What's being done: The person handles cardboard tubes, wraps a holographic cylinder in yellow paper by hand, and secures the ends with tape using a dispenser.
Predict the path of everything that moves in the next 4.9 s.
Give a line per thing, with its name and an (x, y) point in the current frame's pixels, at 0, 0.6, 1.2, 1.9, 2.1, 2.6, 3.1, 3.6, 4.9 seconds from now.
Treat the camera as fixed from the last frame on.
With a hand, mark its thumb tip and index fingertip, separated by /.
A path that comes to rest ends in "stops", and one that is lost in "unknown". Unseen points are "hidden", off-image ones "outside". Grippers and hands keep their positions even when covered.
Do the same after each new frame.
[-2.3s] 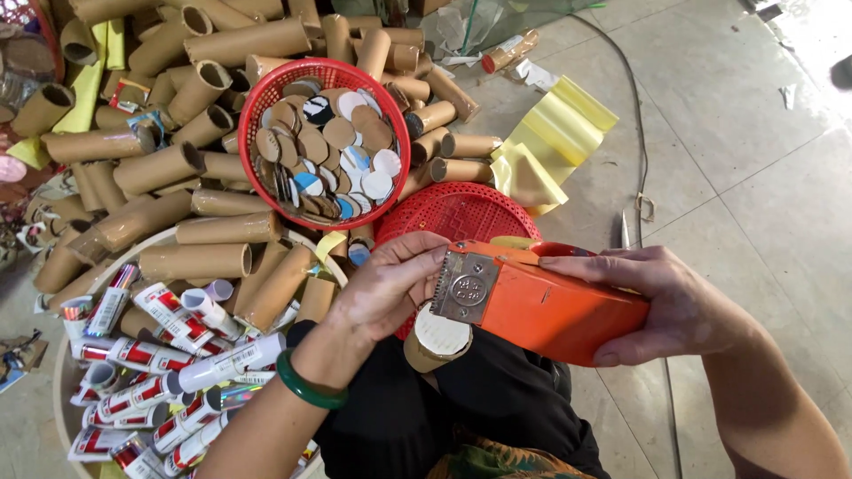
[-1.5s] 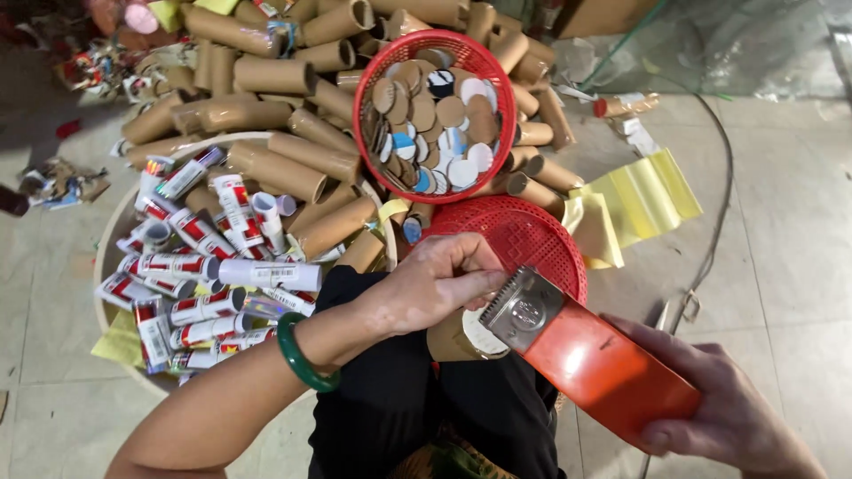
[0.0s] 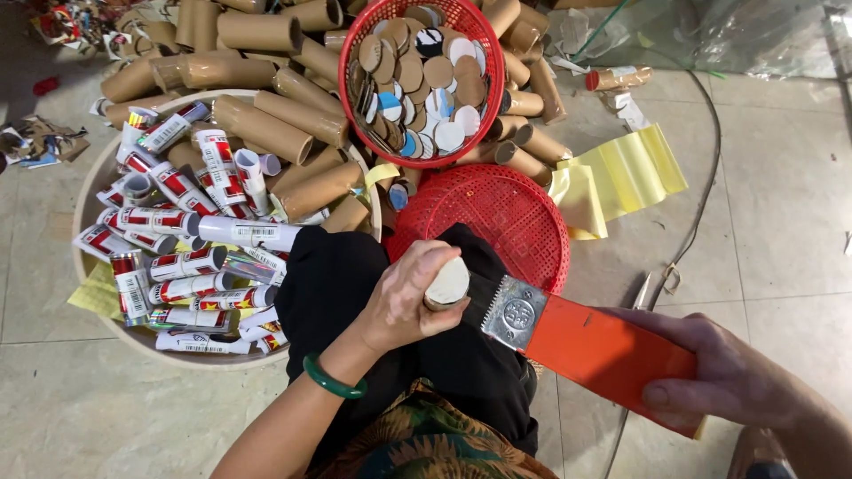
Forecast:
orange tape dispenser: (596, 351) (583, 355) (536, 322) (524, 271) (528, 263) (497, 250) (539, 218) (528, 202) (489, 197)
long cardboard tube with label: (441, 295) (431, 295) (410, 305) (416, 247) (417, 243) (396, 239) (412, 197) (409, 332) (412, 290)
white cardboard disc: (447, 281) (435, 283) (412, 292) (420, 205) (423, 209) (396, 194) hidden hidden hidden
left hand: (467, 299)/(453, 247) (449, 326)/(450, 257) (441, 294)/(400, 259) (440, 268)/(401, 238) (444, 252)/(404, 212) (423, 252)/(382, 219) (422, 216)/(399, 198) (402, 286)/(412, 282) (372, 134)/(376, 137)
right hand: (642, 391)/(605, 320) (616, 382)/(589, 323) (526, 400)/(508, 319) (531, 323)/(538, 247) (542, 313)/(550, 237) (512, 292)/(537, 234) (546, 246)/(549, 200) (539, 226)/(541, 182) (509, 216)/(514, 190)

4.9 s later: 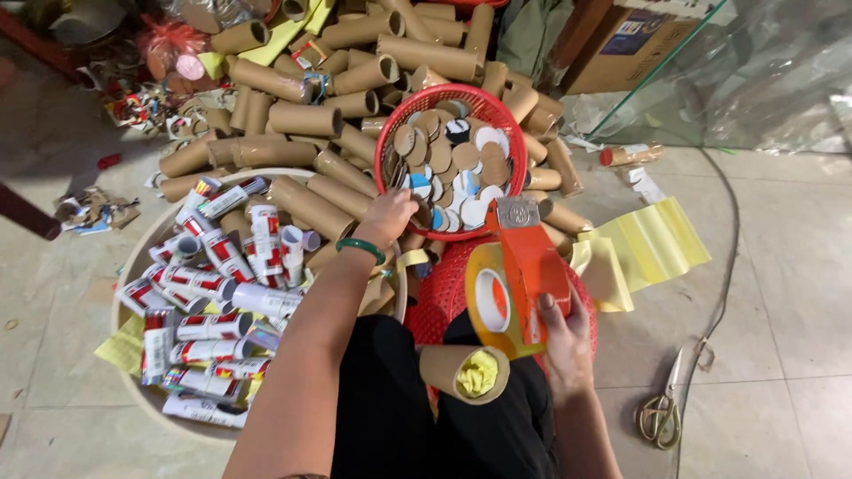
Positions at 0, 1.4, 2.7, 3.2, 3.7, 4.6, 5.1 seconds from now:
orange tape dispenser: (523, 277) (555, 314) (589, 374) (642, 419) (577, 392) (578, 400) (630, 426)
long cardboard tube with label: (450, 369) (450, 369) (450, 369) (450, 369) (450, 369) (474, 373) (467, 371)
left hand: (407, 211)/(410, 214) (468, 412)/(461, 375) (500, 297)/(507, 300) (399, 327)/(401, 333) (438, 344)/(423, 319) (520, 386)/(494, 337) (508, 375)/(488, 341)
right hand: (544, 297)/(546, 271) (572, 350)/(574, 301) (642, 448)/(611, 345) (701, 461)/(626, 380) (608, 434)/(565, 355) (612, 439)/(569, 365) (686, 478)/(626, 391)

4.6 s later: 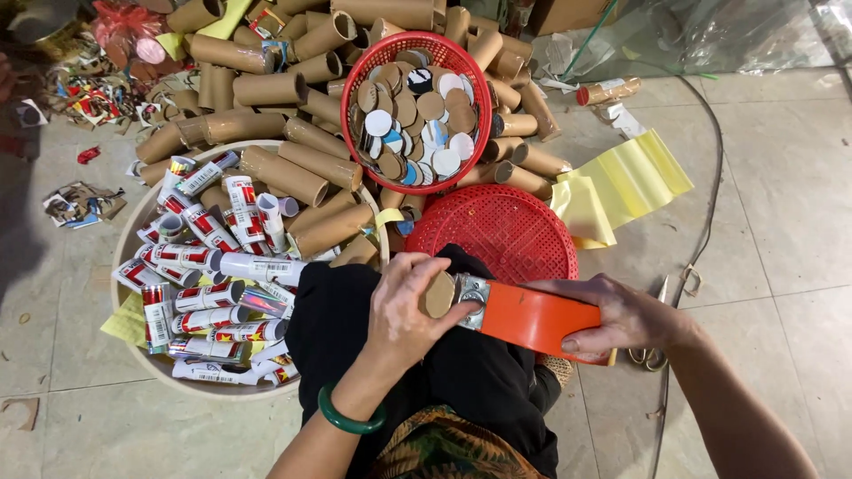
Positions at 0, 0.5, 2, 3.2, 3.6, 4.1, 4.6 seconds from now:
orange tape dispenser: (535, 317) (586, 335) (558, 268) (508, 305) (511, 320) (539, 284) (593, 257)
long cardboard tube with label: (429, 301) (421, 299) (403, 291) (403, 291) (404, 292) (412, 254) (359, 252)
brown cardboard disc: (439, 293) (430, 292) (410, 275) (410, 275) (408, 280) (420, 229) hidden
left hand: (474, 308)/(443, 263) (462, 299)/(438, 268) (441, 213)/(464, 207) (371, 272)/(370, 260) (449, 278)/(394, 248) (443, 251)/(403, 225) (520, 217)/(468, 114)
right hand: (567, 348)/(526, 286) (636, 375)/(583, 304) (606, 333)/(577, 241) (535, 327)/(501, 278) (522, 347)/(490, 289) (530, 336)/(528, 251) (602, 311)/(624, 237)

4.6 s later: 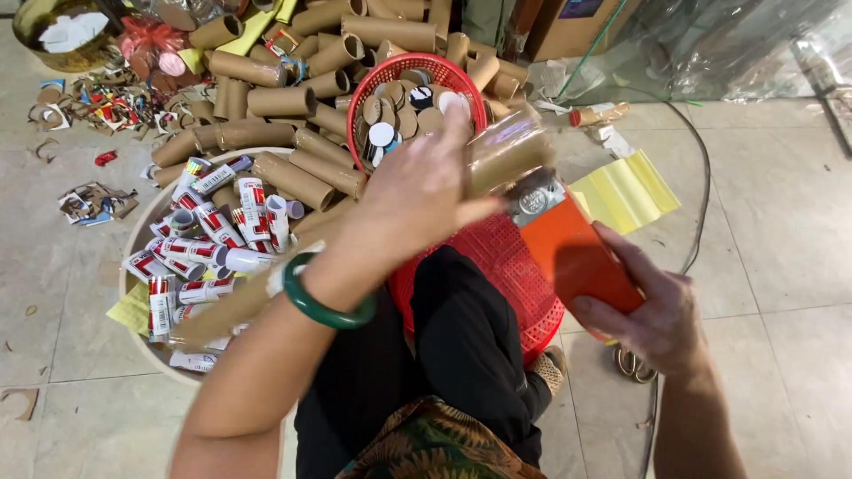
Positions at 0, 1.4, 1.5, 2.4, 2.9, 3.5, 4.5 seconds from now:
orange tape dispenser: (572, 250) (528, 312) (522, 307) (528, 291) (513, 241) (507, 243) (525, 249)
long cardboard tube with label: (359, 237) (392, 358) (390, 356) (396, 301) (390, 310) (386, 301) (423, 212)
left hand: (505, 209)/(461, 117) (433, 247)/(432, 251) (434, 251)/(433, 248) (444, 291)/(418, 245) (445, 227)/(414, 194) (418, 202)/(420, 193) (478, 194)/(503, 222)
right hand: (580, 300)/(600, 232) (548, 340)/(535, 295) (540, 337)/(532, 287) (552, 325)/(542, 273) (515, 285)/(518, 220) (488, 259)/(488, 228) (562, 198)/(538, 190)

